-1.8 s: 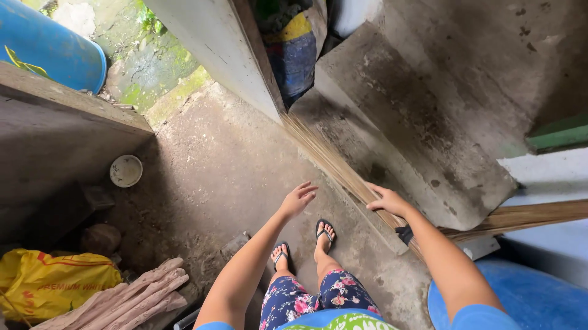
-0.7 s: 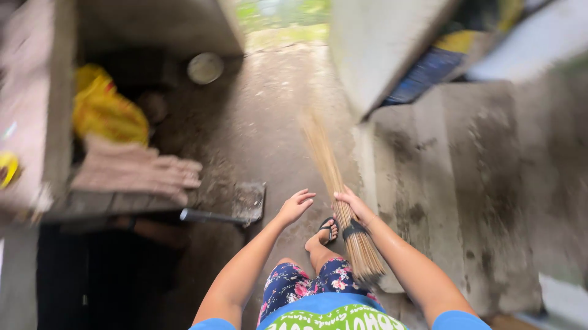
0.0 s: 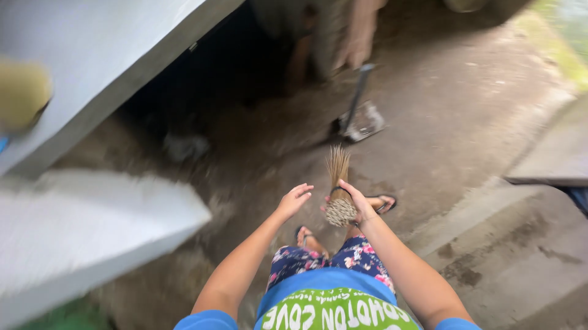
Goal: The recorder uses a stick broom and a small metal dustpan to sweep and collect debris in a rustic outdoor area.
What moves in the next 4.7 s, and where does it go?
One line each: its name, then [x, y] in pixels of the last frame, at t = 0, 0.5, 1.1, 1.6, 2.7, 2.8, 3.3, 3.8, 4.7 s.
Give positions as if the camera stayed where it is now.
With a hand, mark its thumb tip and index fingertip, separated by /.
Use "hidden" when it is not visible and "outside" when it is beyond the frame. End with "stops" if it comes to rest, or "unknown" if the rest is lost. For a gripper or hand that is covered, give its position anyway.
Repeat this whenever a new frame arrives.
stick broom with black band: [339, 183] [245, 216] [234, 203] [214, 187] [240, 199] [253, 199] [453, 206] [367, 285] [459, 171]
left hand: [309, 196]/[312, 188] [236, 224]/[237, 220] [243, 203]/[248, 204] [209, 195]/[217, 194] [263, 182]/[268, 180] [269, 183]/[273, 182] [332, 192]/[334, 191] [388, 242]/[390, 246] [426, 150]/[429, 156]
right hand: [343, 181]/[332, 191] [261, 227]/[258, 229] [239, 218]/[243, 218] [215, 200]/[222, 195] [240, 201]/[253, 188] [262, 193]/[270, 186] [426, 217]/[442, 218] [382, 289]/[369, 275] [443, 173]/[431, 162]

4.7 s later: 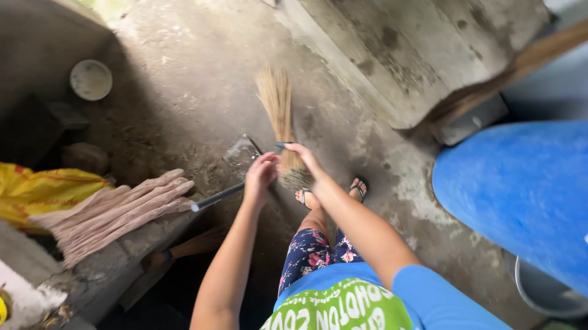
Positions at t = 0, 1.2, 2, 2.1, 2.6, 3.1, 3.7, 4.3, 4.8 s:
stick broom with black band: [283, 126] outside outside [152, 4] [174, 62] [161, 124] [169, 194] [132, 102] [158, 102]
metal dustpan with long handle: [243, 153] [243, 153] [243, 153] [243, 153] [243, 153] [186, 171] [198, 170] [203, 177] [206, 198]
left hand: [267, 163]/[272, 153] [205, 75]/[212, 72] [204, 84]/[209, 81] [205, 91]/[210, 88] [145, 179]/[138, 177] [176, 201]/[175, 213] [226, 188]/[227, 185] [233, 197]/[235, 198] [241, 203]/[242, 203]
right hand: [289, 145]/[278, 154] [172, 8]/[174, 18] [159, 8]/[164, 7] [168, 29]/[175, 26] [181, 48]/[196, 59] [164, 116]/[174, 114] [161, 178]/[179, 183] [134, 89]/[144, 93] [153, 73]/[169, 84]

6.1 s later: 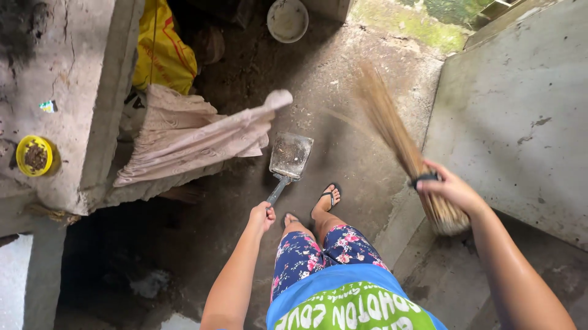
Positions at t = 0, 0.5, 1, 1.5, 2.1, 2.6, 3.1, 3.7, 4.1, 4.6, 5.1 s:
stick broom with black band: [409, 154] [429, 204] [337, 155] [323, 131] [430, 65] [424, 37] [439, 86] [438, 121] [404, 176] outside [423, 39]
metal dustpan with long handle: [290, 156] [289, 113] [263, 77] [264, 58] [266, 55] [285, 72] [312, 74] [341, 60] [358, 43] [361, 25] [364, 27]
left hand: [269, 204]/[268, 207] [254, 145]/[251, 149] [227, 107]/[226, 110] [211, 75]/[210, 81] [233, 68]/[231, 74] [256, 67]/[256, 74] [287, 57]/[285, 62] [336, 28]/[335, 31] outside/[368, 3] outside outside
right hand: [421, 185]/[426, 162] [485, 271]/[470, 217] [345, 188]/[349, 170] [333, 110]/[325, 119] [467, 49]/[447, 49] [458, 10]/[452, 15] [497, 54]/[472, 66] [470, 133]/[458, 132] [437, 156]/[419, 152] outside outside

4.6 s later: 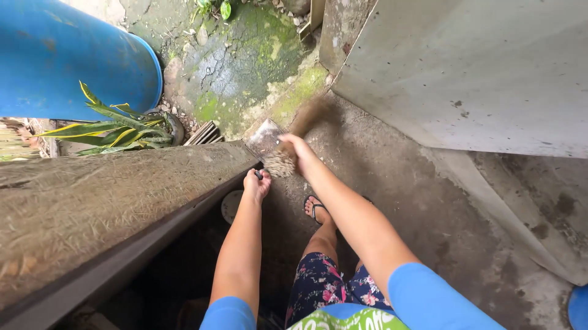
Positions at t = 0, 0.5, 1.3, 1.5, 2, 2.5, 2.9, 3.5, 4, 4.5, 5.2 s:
stick broom with black band: [296, 138] [337, 175] [289, 103] [286, 92] [315, 70] [344, 41] [357, 22] [326, 39] stops
metal dustpan with long handle: [266, 140] [265, 139] [268, 99] [283, 123] [268, 142] stops
left hand: [253, 167]/[257, 169] [258, 153]/[246, 150] [262, 107]/[270, 101] [262, 113]/[265, 106] [284, 95]/[283, 81] [337, 24]/outside outside [307, 38]/outside [244, 252]/[214, 241] outside outside
right hand: [280, 136]/[276, 143] [330, 161]/[317, 172] [287, 89]/[279, 100] [277, 53]/[270, 67] [322, 27]/[304, 26] [353, 22]/[334, 21] [350, 9]/[344, 1] [339, 22]/[316, 25] [216, 207]/[206, 206] outside outside

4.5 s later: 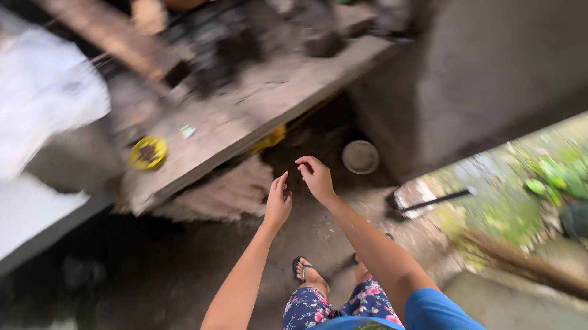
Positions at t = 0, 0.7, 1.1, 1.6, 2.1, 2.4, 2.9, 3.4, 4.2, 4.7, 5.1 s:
pink lace curtain: [225, 194] [226, 197] [265, 180] [301, 145] [283, 147] stops
small green and white wrapper: [187, 131] [187, 131] [187, 131] [187, 131] [187, 131] [187, 131] [184, 133] [181, 134] [357, 189] [473, 227] [501, 231]
left hand: [289, 193]/[287, 172] [250, 193]/[244, 178] [306, 147]/[303, 129] [361, 113]/[359, 96] [304, 141]/[304, 125] [216, 168]/[214, 154] [169, 173]/[161, 159] [178, 175]/[170, 160] [329, 198]/[338, 184] [445, 221]/[453, 213] [469, 215]/[473, 208]
right hand: [302, 165]/[298, 161] [267, 168]/[266, 165] [342, 109]/[344, 110] [400, 56]/[400, 56] [314, 101]/[311, 96] [212, 141]/[211, 138] [188, 150]/[188, 132] [184, 156]/[181, 139] [341, 204]/[355, 191] [456, 228]/[472, 223] [488, 236]/[498, 231]

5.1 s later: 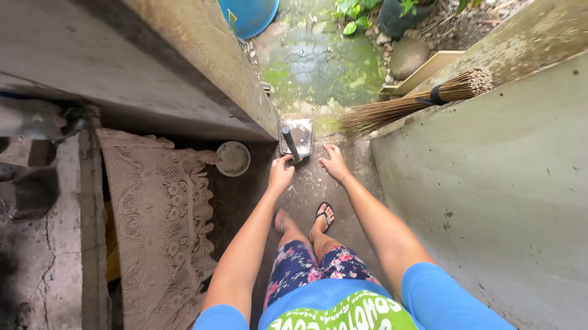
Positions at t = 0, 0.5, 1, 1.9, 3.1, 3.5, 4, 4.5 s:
small green and white wrapper: [324, 146] [337, 127] [383, 171] outside outside outside hidden hidden
left hand: [291, 168]/[290, 158] [311, 139]/[312, 128] [364, 173]/[373, 161] outside outside outside outside outside/[418, 318]
right hand: [321, 160]/[323, 146] [334, 144]/[335, 131] [370, 187]/[378, 173] outside outside outside outside [411, 314]/[402, 302]

